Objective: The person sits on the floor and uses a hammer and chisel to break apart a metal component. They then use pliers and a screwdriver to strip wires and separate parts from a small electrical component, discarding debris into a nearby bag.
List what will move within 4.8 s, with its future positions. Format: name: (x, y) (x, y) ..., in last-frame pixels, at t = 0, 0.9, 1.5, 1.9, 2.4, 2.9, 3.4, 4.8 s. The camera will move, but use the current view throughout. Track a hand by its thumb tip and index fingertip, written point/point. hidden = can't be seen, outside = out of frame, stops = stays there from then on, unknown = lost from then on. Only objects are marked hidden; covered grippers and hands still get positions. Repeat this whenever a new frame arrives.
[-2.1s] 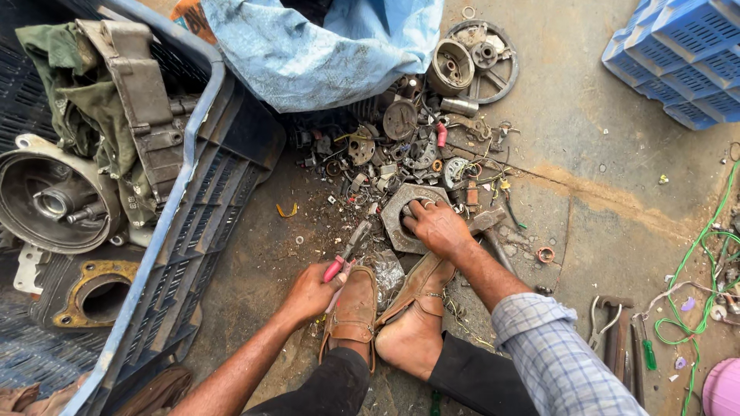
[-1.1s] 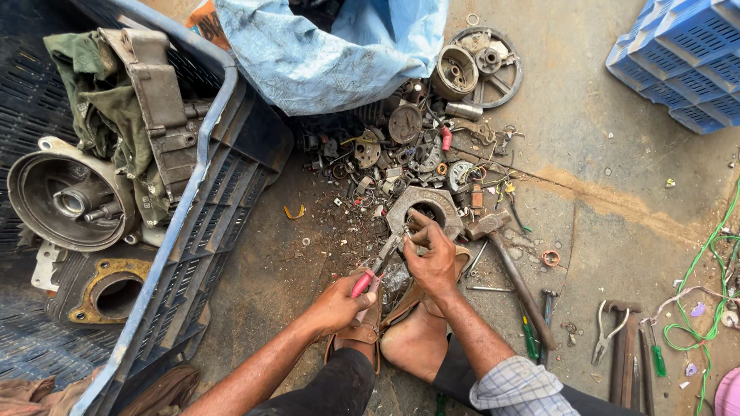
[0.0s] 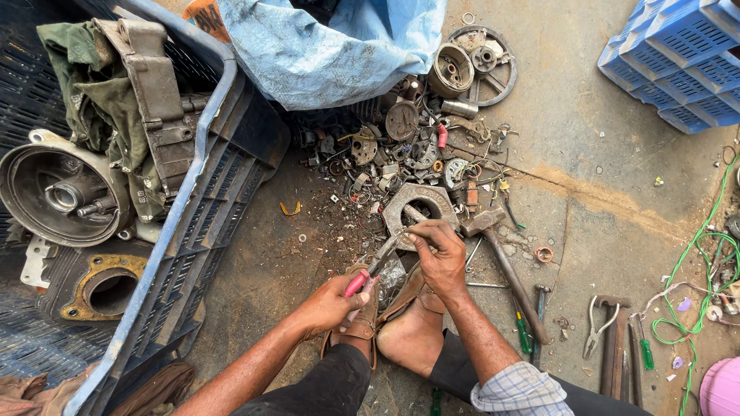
pink-handled pliers: (372, 267) (369, 270) (374, 274) (374, 275) (382, 267) (382, 240) (376, 234) (329, 261)
small metal scrap piece: (404, 235) (392, 240) (399, 239) (399, 239) (407, 236) (400, 213) (401, 215) hidden
left hand: (370, 295)/(369, 294) (376, 293)/(377, 283) (378, 298)/(381, 285) (380, 296)/(384, 293) (387, 298)/(379, 292) (380, 271)/(368, 257) (367, 267)/(361, 253) (337, 287)/(322, 274)
right hand: (411, 238)/(411, 230) (400, 248)/(403, 243) (404, 244)/(408, 242) (403, 246)/(406, 244) (417, 242)/(419, 241) (488, 246)/(505, 238) (513, 275)/(520, 277) (400, 237)/(408, 218)

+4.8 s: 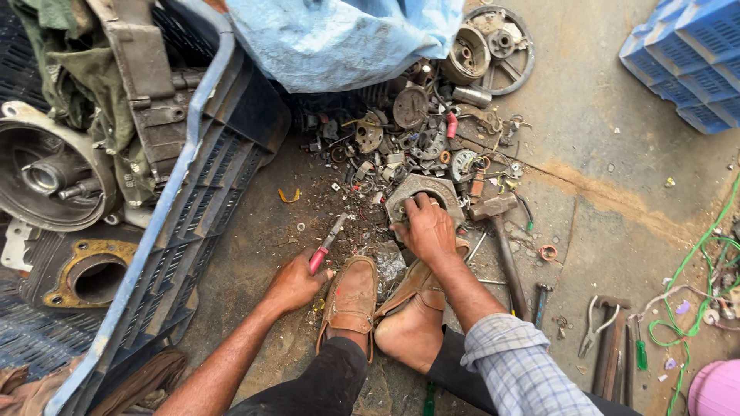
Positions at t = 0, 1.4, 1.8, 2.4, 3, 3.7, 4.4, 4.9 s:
pink-handled pliers: (325, 246) hidden hidden (328, 268) (357, 287) (352, 290) stops
small metal scrap piece: hidden hidden hidden (516, 316) (403, 266) (429, 252) (457, 214) (438, 199)
right hand: (399, 224)/(408, 206) outside outside (506, 321)/(511, 302) (403, 276)/(405, 264) (422, 244)/(425, 234) (464, 217)/(464, 209) (443, 199)/(439, 192)

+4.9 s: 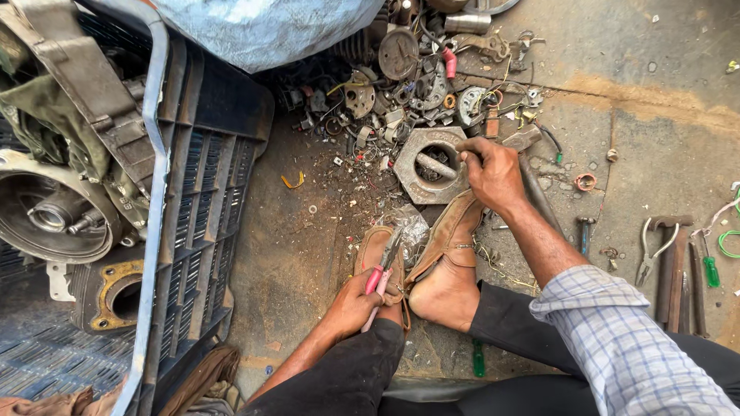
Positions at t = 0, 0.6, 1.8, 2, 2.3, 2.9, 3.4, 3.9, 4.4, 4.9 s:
pink-handled pliers: (383, 266) (379, 266) (370, 276) (371, 275) (375, 276) (368, 270) (365, 271) (364, 271) (362, 271) (359, 267)
left hand: (378, 299)/(391, 275) (377, 295)/(389, 277) (366, 301)/(371, 274) (368, 299)/(374, 273) (372, 299)/(377, 273) (361, 298)/(374, 279) (359, 299)/(371, 275) (359, 298)/(370, 274) (357, 297)/(368, 278) (354, 295)/(364, 271)
right hand: (466, 153)/(459, 146) (471, 166)/(470, 157) (407, 204)/(427, 180) (404, 205)/(423, 174) (402, 207)/(423, 176) (403, 201)/(425, 175) (406, 202)/(428, 175) (407, 205)/(423, 176) (408, 204)/(425, 174) (407, 202)/(422, 170)

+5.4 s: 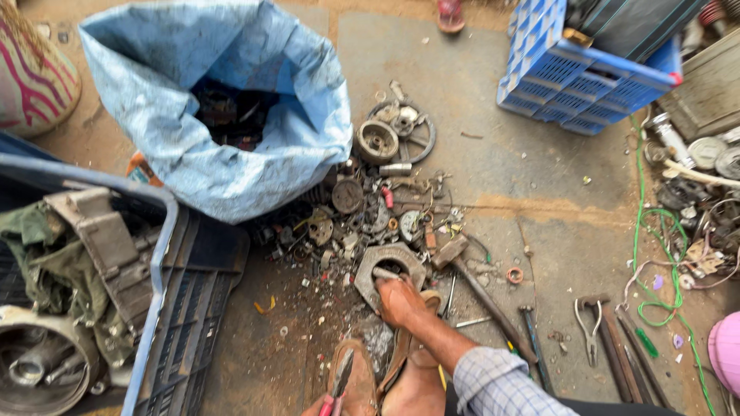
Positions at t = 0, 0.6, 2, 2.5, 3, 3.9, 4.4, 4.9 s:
pink-handled pliers: (336, 389) (344, 366) hidden hidden hidden (348, 363) (358, 378) (359, 385)
left hand: (351, 400)/(356, 379) (430, 348)/(432, 326) (441, 286)/(435, 263) (423, 297)/(414, 273) (408, 319)/(400, 293) (332, 388)/(331, 362) (343, 398)/(339, 367) (353, 398)/(347, 371)
right hand: (386, 308)/(384, 293) (418, 307)/(409, 301) outside outside outside (461, 386)/(458, 365) (428, 241)/(436, 232) (423, 238)/(430, 236)

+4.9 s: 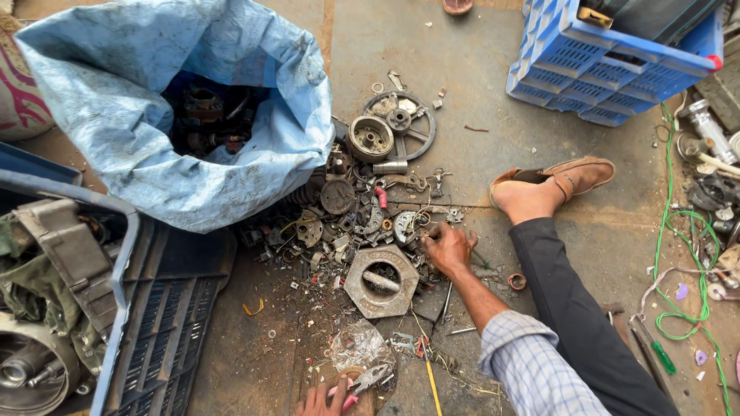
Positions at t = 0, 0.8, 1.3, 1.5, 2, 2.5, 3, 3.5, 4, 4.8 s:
pink-handled pliers: (358, 387) (355, 380) outside stops
small copper-wound coil: (428, 235) (431, 236) (446, 322) (451, 380) outside (476, 408) (478, 412) outside (486, 411) (454, 386)
left hand: (353, 399)/(348, 371) (352, 397)/(347, 367) (359, 393)/(361, 342) outside/(412, 344) outside outside/(455, 392) outside/(463, 412) outside/(466, 395) outside/(475, 398) outside/(453, 371)
right hand: (426, 238)/(434, 235) (421, 238)/(427, 244) (448, 337)/(455, 316) (454, 397)/(477, 376) outside/(492, 396) outside/(490, 371) (477, 415)/(494, 374) outside/(520, 391) (477, 406)/(509, 359) (471, 381)/(488, 343)

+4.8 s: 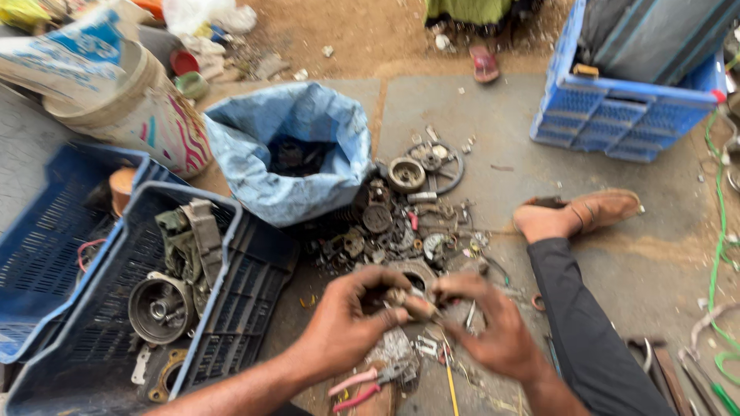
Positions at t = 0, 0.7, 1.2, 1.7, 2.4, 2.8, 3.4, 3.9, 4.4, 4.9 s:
small copper-wound coil: (415, 305) (394, 281) (389, 269) (389, 274) (396, 297) (400, 299) (408, 320) (409, 322) (409, 319) (411, 315)
green and yellow handled screwdriver: hidden (550, 391) (550, 391) (550, 391) (517, 363) (500, 349) (455, 396) (446, 393) (439, 385) (421, 391)
left hand: (406, 315)/(411, 289) (392, 283)/(402, 270) (390, 277)/(400, 261) (393, 285)/(401, 274) (408, 327)/(409, 305) (414, 332)/(415, 302) (413, 350)/(408, 325) (414, 350)/(406, 314) (416, 345)/(405, 313) (424, 344)/(415, 309)
right hand: (442, 324)/(448, 287) (460, 396)/(464, 382) (400, 373)/(406, 381) (471, 377)/(479, 378) (533, 387)/(541, 388) (509, 358)/(507, 357) (449, 380)/(450, 344) (454, 384)/(454, 350) (456, 381)/(452, 348) (440, 380)/(442, 357)

